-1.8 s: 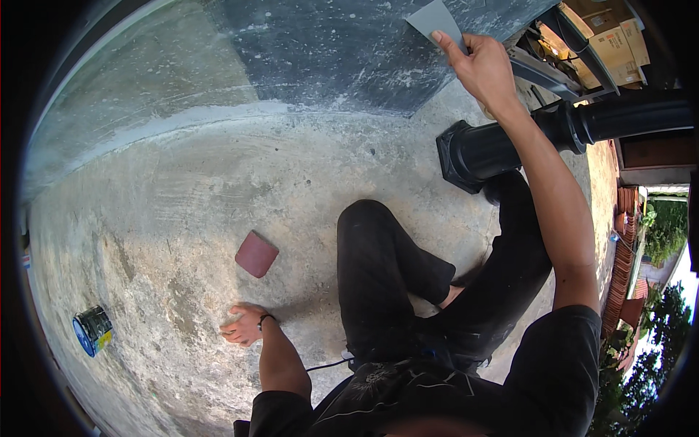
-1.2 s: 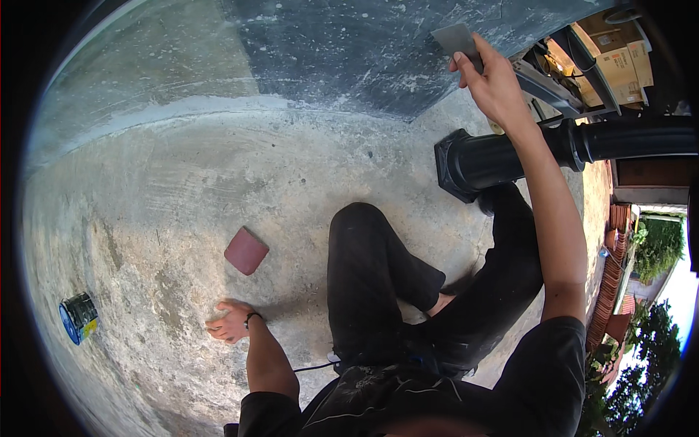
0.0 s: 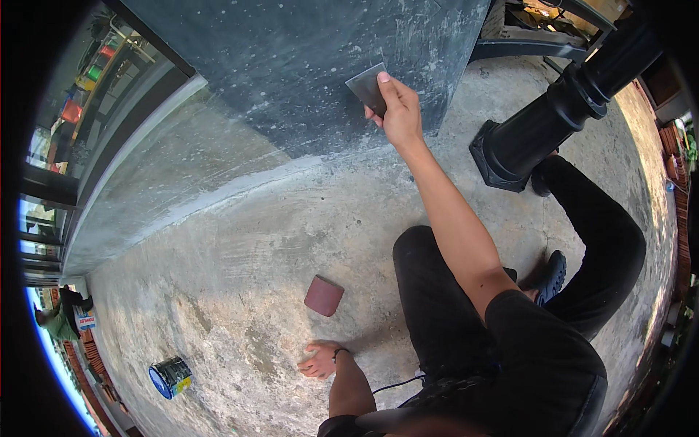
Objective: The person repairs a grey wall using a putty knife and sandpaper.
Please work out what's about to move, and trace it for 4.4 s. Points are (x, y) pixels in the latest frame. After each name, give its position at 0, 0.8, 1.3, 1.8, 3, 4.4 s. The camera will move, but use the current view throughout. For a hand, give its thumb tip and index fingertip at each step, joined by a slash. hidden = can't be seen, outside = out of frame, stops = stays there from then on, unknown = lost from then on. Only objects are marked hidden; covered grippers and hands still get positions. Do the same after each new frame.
metal putty knife with cream handle: (369, 88) (370, 69) (385, 63) (418, 177) (410, 66) (410, 63)
right hand: (383, 72)/(366, 97) (386, 56)/(366, 84) (397, 43)/(381, 71) (412, 171)/(407, 161) (393, 49)/(394, 68) (393, 53)/(396, 71)

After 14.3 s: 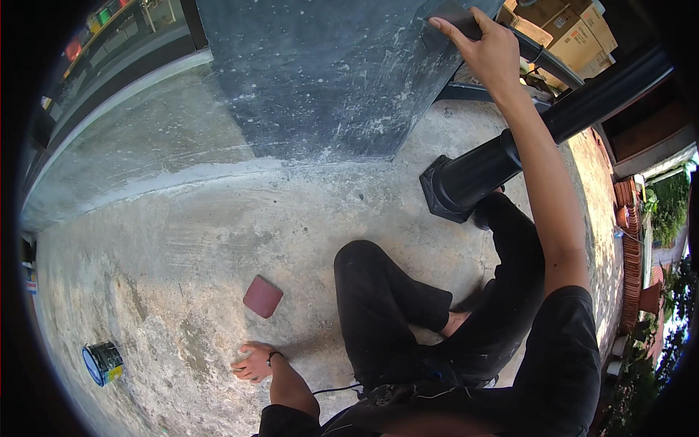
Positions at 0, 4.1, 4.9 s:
right hand: (434, 30)/(465, 21) (438, 31)/(470, 40) (437, 35)/(463, 39)

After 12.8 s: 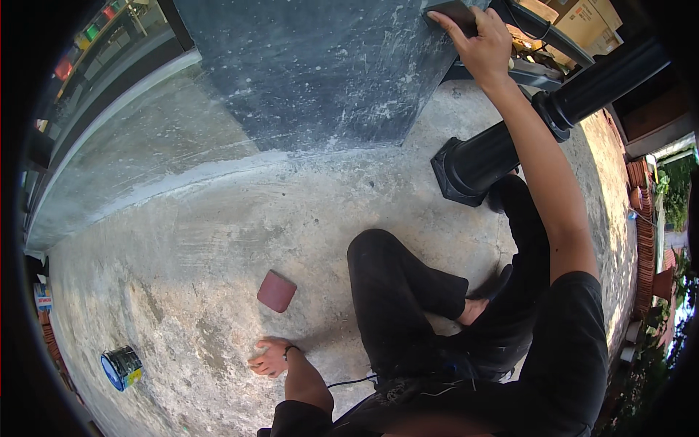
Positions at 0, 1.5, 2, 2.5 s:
metal putty knife with cream handle: (453, 19) (458, 18) (453, 23) (464, 9)
right hand: (436, 16)/(470, 23) (436, 19)/(457, 12) (437, 22)/(467, 22) (452, 15)/(481, 13)

